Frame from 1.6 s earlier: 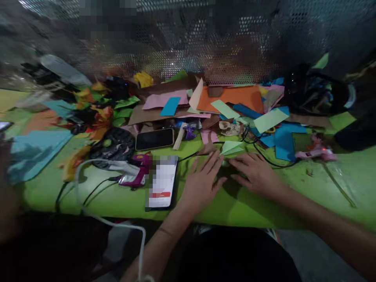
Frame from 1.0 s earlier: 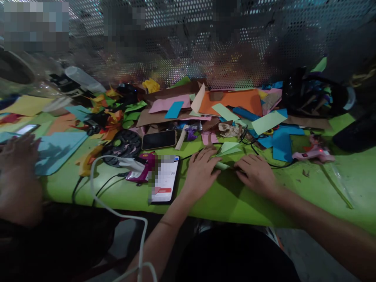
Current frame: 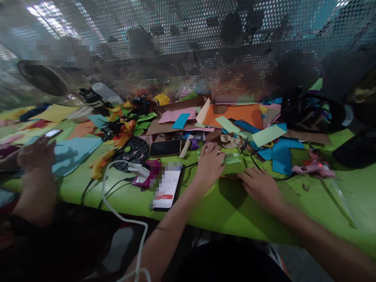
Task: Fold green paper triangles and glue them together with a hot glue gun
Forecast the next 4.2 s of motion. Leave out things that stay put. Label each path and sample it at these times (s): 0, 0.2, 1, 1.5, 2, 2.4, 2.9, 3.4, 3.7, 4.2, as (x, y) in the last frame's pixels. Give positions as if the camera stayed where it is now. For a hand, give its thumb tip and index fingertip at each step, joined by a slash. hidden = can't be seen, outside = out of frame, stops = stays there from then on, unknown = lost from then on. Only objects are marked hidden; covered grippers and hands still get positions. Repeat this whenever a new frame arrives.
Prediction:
light green paper triangle: (231, 159) (232, 158) (228, 168) (226, 176) (228, 184) (226, 179) stops
thin wooden stick: (231, 176) (231, 182) (246, 173) (234, 199) (233, 186) (234, 188) (232, 190) (232, 192) (232, 191) (232, 188)
left hand: (226, 164)/(226, 157) (224, 158)/(225, 158) (232, 176)/(231, 171) (221, 183)/(230, 181) (207, 185)/(222, 180) (226, 198)/(233, 193) (219, 194)/(228, 190) (220, 196)/(227, 195) (221, 198)/(229, 194) (225, 194)/(227, 196)
right hand: (244, 180)/(239, 179) (245, 180)/(239, 181) (236, 178)/(239, 177) (247, 185)/(238, 185) (243, 188)/(241, 186) (239, 189)/(236, 189) (238, 201)/(235, 199) (240, 199)/(237, 201) (239, 199)/(235, 199) (236, 190)/(236, 193)

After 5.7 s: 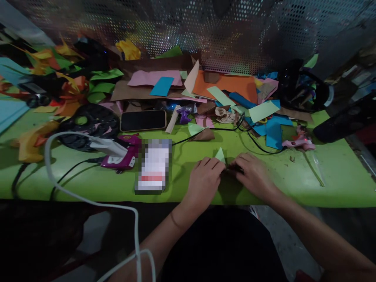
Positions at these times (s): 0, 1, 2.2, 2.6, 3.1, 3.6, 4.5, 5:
thin wooden stick: (228, 167) (227, 164) (227, 164) (226, 164) (225, 160) (225, 156) hidden hidden
left hand: (217, 171)/(223, 171) (220, 179)/(226, 166) (218, 174)/(223, 159) (218, 181)/(224, 168) (219, 172)/(223, 160) (216, 176)/(221, 161) (217, 163)/(222, 150) (216, 163)/(221, 151)
right hand: (231, 169)/(232, 170) (232, 169)/(226, 166) (233, 174)/(226, 166) (233, 172)/(225, 164) (234, 171)/(226, 161) (230, 168)/(225, 157) (227, 164)/(223, 152) (230, 159)/(224, 147)

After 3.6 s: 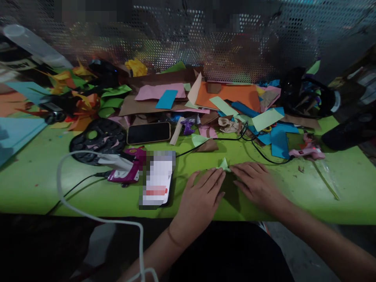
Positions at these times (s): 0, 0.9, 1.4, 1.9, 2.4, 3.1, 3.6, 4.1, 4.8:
light green paper triangle: (224, 164) (226, 161) (228, 161) (225, 161) (226, 157) (227, 158) (225, 161) (227, 153) (226, 158)
thin wooden stick: (230, 168) hidden hidden hidden hidden hidden hidden (233, 154) (233, 158)
left hand: (221, 189)/(226, 174) (222, 175)/(226, 161) (221, 175)/(226, 162) (222, 176)/(226, 161) (224, 176)/(226, 160) (224, 177)/(225, 161) (224, 181)/(226, 163) (218, 171)/(220, 151) (221, 155)/(227, 155)
right hand: (235, 180)/(230, 169) (233, 176)/(228, 163) (235, 170)/(229, 158) (234, 176)/(228, 161) (233, 175)/(228, 160) (232, 176)/(228, 160) (234, 178)/(227, 162) (240, 164)/(235, 153) (246, 164)/(233, 161)

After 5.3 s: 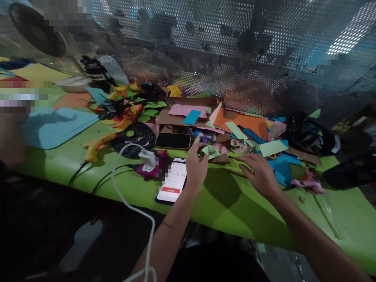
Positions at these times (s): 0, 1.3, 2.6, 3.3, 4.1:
light green paper triangle: (213, 154) (223, 152) (226, 158) (225, 150) (225, 153)
light green paper triangle: (206, 150) (235, 151) (239, 147) (233, 146) (230, 156)
left hand: (206, 151)/(207, 146) (231, 151)/(226, 151) (228, 158)/(226, 146) (227, 154)/(228, 151) (228, 153)/(229, 151)
right hand: (240, 164)/(233, 158) (233, 145)/(232, 140) (240, 144)/(241, 142) (230, 153)/(232, 154) (228, 156)/(230, 157)

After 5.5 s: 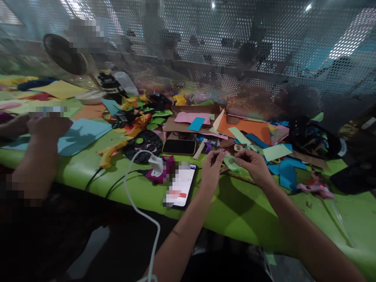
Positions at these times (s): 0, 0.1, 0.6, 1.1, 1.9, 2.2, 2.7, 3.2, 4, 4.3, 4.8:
light green paper triangle: (230, 163) (231, 163) (252, 162) (244, 159) (246, 161) (246, 162) (241, 156) (243, 156) (245, 159) (240, 161) (239, 162)
light green paper triangle: (234, 165) (235, 165) (256, 162) (248, 156) (250, 160) (250, 161) (246, 154) (247, 154) (249, 157) (243, 161) (244, 168)
left hand: (225, 152)/(224, 157) (226, 153)/(224, 158) (239, 169)/(247, 163) (237, 164)/(239, 163) (237, 165)/(240, 165) (238, 165)/(240, 165) (236, 162)/(235, 161) (236, 162)/(236, 162) (238, 164)/(240, 163) (233, 162)/(238, 159) (235, 160)/(233, 159)
right hand: (233, 159)/(236, 160) (234, 159)/(237, 160) (249, 162)/(247, 158) (252, 153)/(250, 158) (250, 155)/(252, 159) (250, 155)/(251, 158) (248, 156)/(251, 157) (249, 156)/(252, 159) (249, 156)/(249, 158) (253, 151)/(248, 154) (242, 160)/(245, 161)

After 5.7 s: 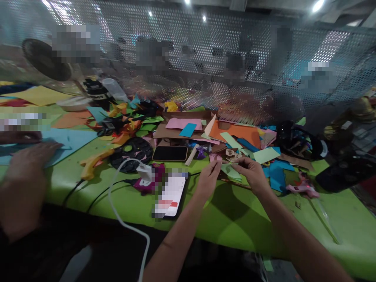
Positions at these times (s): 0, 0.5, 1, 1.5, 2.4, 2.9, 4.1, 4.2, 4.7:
light green paper triangle: (234, 174) (233, 170) (231, 174) (235, 188) stops
pink hot glue gun: (303, 189) (303, 189) (303, 189) (303, 189) (302, 186) hidden (249, 169) stops
left hand: (222, 162)/(226, 164) (226, 165)/(225, 164) (225, 165)/(223, 166) (221, 162)/(220, 164) (222, 169)/(218, 172) (221, 168)/(218, 173) (218, 172)/(216, 177) stops
right hand: (232, 165)/(233, 165) (233, 163)/(233, 165) (233, 165)/(237, 167) (241, 174)/(241, 174) (297, 185)/(295, 185) unknown

